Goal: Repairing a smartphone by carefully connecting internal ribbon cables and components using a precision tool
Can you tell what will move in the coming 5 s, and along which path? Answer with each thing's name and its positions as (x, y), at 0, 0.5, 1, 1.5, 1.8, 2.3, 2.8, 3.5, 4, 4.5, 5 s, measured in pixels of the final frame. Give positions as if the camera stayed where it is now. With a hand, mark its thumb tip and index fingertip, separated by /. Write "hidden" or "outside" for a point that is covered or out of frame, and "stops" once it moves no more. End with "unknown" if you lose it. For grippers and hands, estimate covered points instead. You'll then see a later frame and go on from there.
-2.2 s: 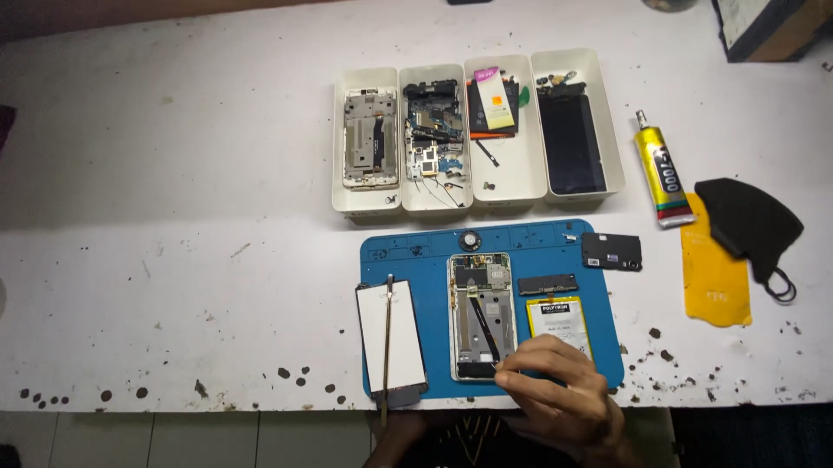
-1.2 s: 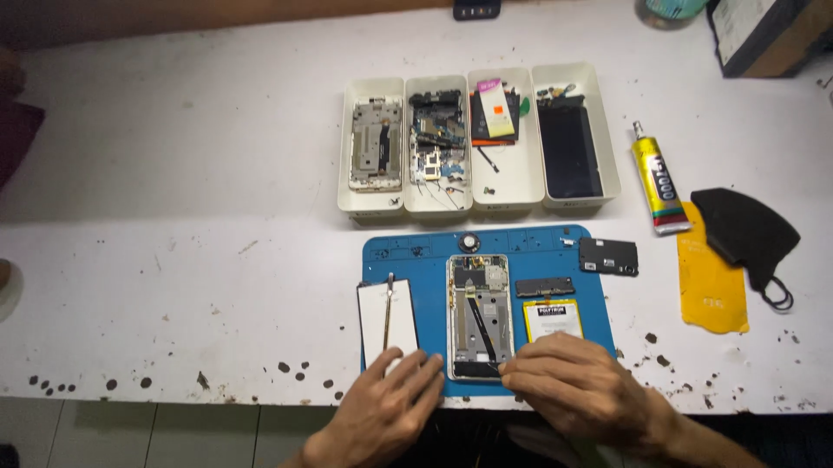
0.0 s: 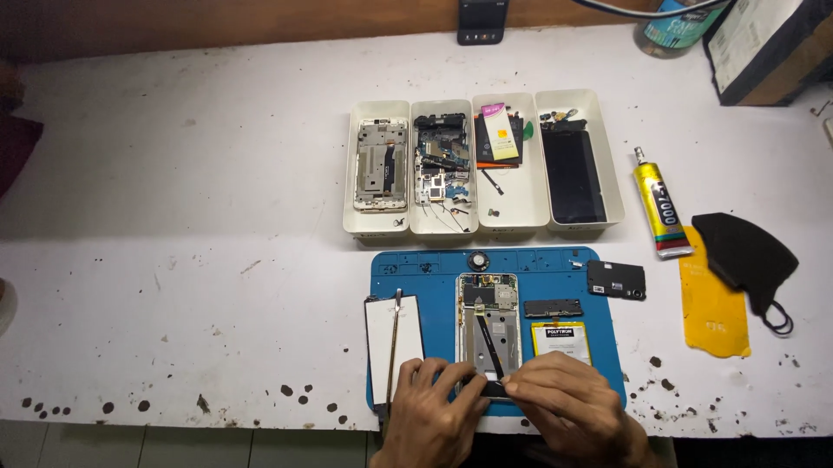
open smartphone chassis: (488, 334) (487, 322) (491, 329) (490, 327) (492, 330) (492, 330) (492, 363) (475, 338) (477, 332) (477, 328) (477, 335)
precision screwdriver: hidden hidden hidden hidden hidden hidden hidden (521, 340) (554, 331) hidden hidden
left hand: (487, 400)/(483, 375) (491, 387)/(488, 368) (492, 393)/(488, 373) (494, 392)/(488, 374) (462, 406)/(472, 368) (462, 332)/(532, 321) (448, 355)/(507, 325) (445, 359)/(465, 302) (467, 365)/(464, 303) (467, 360)/(473, 297) (470, 371)/(473, 300)
right hand: (511, 398)/(506, 385) (524, 386)/(513, 372) (527, 385)/(514, 378) (521, 393)/(506, 384) (517, 400)/(507, 387) (515, 393)/(509, 389) (521, 393)/(512, 396) (533, 344)/(525, 347) (524, 324)/(511, 322) (524, 318)/(517, 318) (527, 333)/(519, 323)

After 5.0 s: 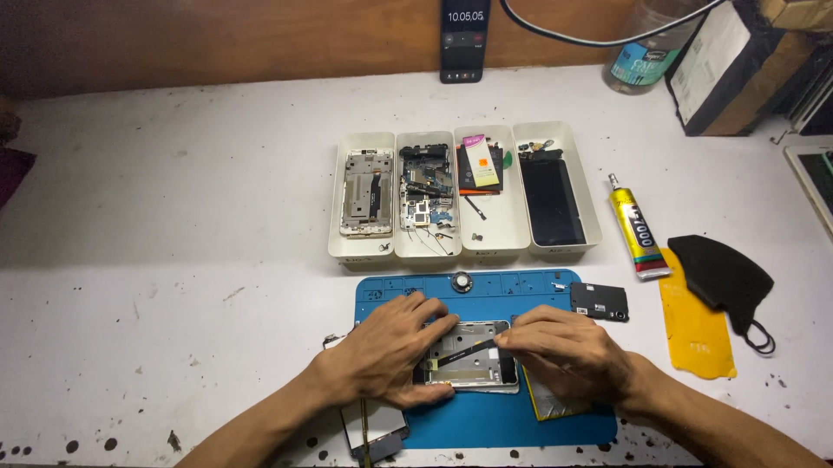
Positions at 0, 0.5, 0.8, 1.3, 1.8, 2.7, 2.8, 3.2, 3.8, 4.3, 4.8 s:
precision screwdriver: hidden hidden hidden hidden hidden hidden hidden (570, 287) (504, 279) (492, 287) (496, 288)
left hand: (454, 396)/(457, 323) (456, 394)/(454, 322) (455, 390)/(452, 325) (453, 390)/(455, 323) (454, 389)/(454, 322) (453, 395)/(456, 326) (453, 397)/(456, 326) (449, 364)/(452, 309) (463, 336)/(461, 292) stops
right hand: (509, 354)/(501, 343) (506, 354)/(498, 336) (508, 336)/(498, 342) (505, 337)/(496, 337) (515, 330)/(504, 327) (525, 385)/(499, 305) (539, 343)/(511, 299) (574, 285)/(565, 270) (517, 283)/(515, 268) (504, 292)/(501, 287) (504, 293)/(501, 292)

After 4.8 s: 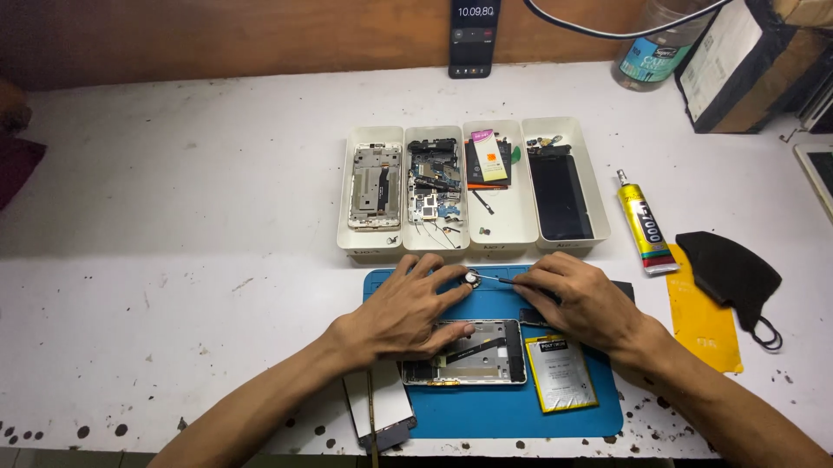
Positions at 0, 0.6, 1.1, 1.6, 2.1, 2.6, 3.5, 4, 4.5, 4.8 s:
precision screwdriver: (506, 281) (503, 287) (501, 286) (504, 282) (506, 279) (506, 278) (507, 280) (516, 285) (501, 298) (459, 284)
left hand: (471, 326)/(469, 290) (470, 325)/(473, 287) (471, 328)/(473, 288) (470, 326)/(471, 287) (469, 326)/(473, 287) (469, 329)/(472, 286) (471, 330)/(471, 289) (467, 324)/(469, 287) (383, 271)/(392, 260) (367, 262)/(374, 258)
right hand: (515, 286)/(511, 285) (514, 291)/(511, 291) (513, 289)/(509, 290) (515, 287)/(514, 286) (516, 285)/(515, 284) (516, 285)/(517, 284) (516, 286)/(517, 287) (524, 289)/(521, 284) (509, 308)/(492, 296) (471, 288)/(458, 287)

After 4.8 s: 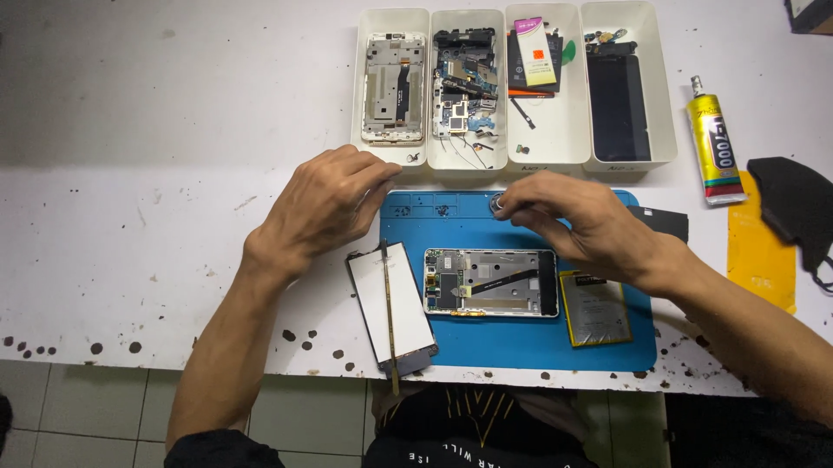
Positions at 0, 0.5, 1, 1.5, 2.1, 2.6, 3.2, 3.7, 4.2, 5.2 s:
open smartphone chassis: (491, 282) (491, 282) (491, 282) (491, 282) (491, 282) (491, 282) (495, 284) (504, 284) stops
precision screwdriver: (498, 208) (426, 199) (412, 199) (411, 201) (417, 189) (465, 182) (595, 222) (598, 226) (594, 226) (587, 232)
left hand: (388, 180)/(396, 175) (380, 174)/(388, 171) (380, 177)/(382, 176) (379, 176)/(382, 178) (381, 184)/(388, 177) (386, 192)/(399, 178) (497, 308)/(499, 258) (521, 316)/(536, 261) (520, 317)/(537, 261) (547, 320)/(551, 253)
right hand: (511, 212)/(497, 211) (435, 193)/(423, 188) (421, 193)/(408, 188) (422, 190)/(408, 187) (426, 183)/(413, 178) (475, 177)/(461, 168) (603, 227)/(590, 216) (602, 231)/(587, 222) (597, 230)/(584, 220) (595, 229)/(584, 221)

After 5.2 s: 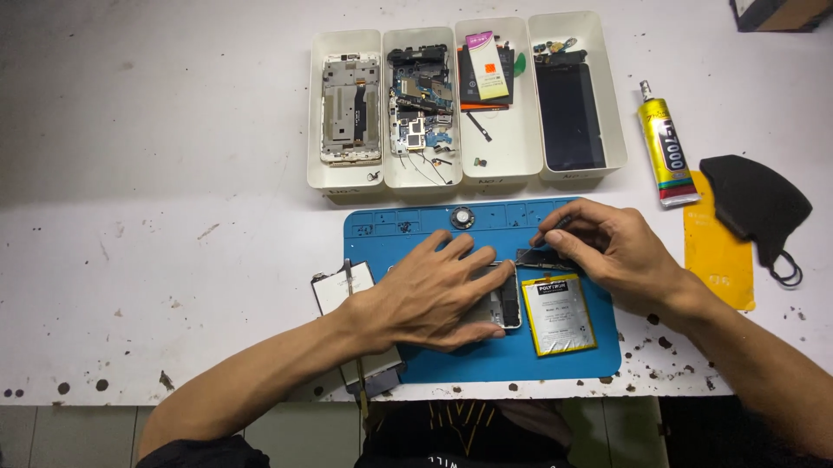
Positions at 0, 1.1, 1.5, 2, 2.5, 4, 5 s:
precision screwdriver: (543, 242) (532, 251) (529, 250) (516, 264) (517, 260) (525, 260) (526, 258)
left hand: (505, 333)/(508, 265) (483, 337)/(496, 273) (456, 336)/(478, 280) (455, 333)/(479, 277) (450, 342)/(473, 285) stops
right hand: (550, 239)/(539, 231) (538, 239)/(533, 236) (536, 239)/(529, 236) (526, 268)/(508, 262) (526, 275)/(510, 245) (539, 265)/(531, 251) (534, 262)/(534, 250)

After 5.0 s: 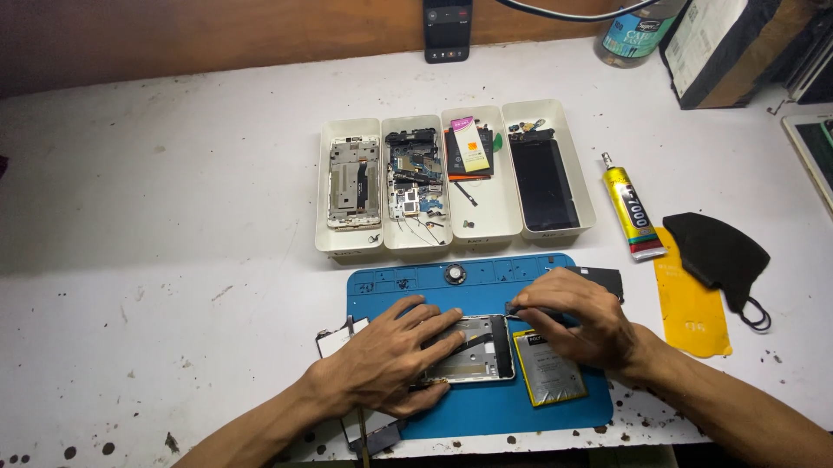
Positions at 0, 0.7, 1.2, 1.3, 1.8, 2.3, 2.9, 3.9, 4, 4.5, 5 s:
right hand: (520, 316)/(518, 304) (524, 327)/(517, 319) (523, 330)/(513, 323) (524, 330)/(513, 322) (517, 326)/(511, 309) (512, 311)/(504, 312) (511, 309)/(502, 306) (514, 310)/(503, 307) (513, 308)/(503, 306) (511, 319)/(509, 304) (517, 318)/(510, 308)

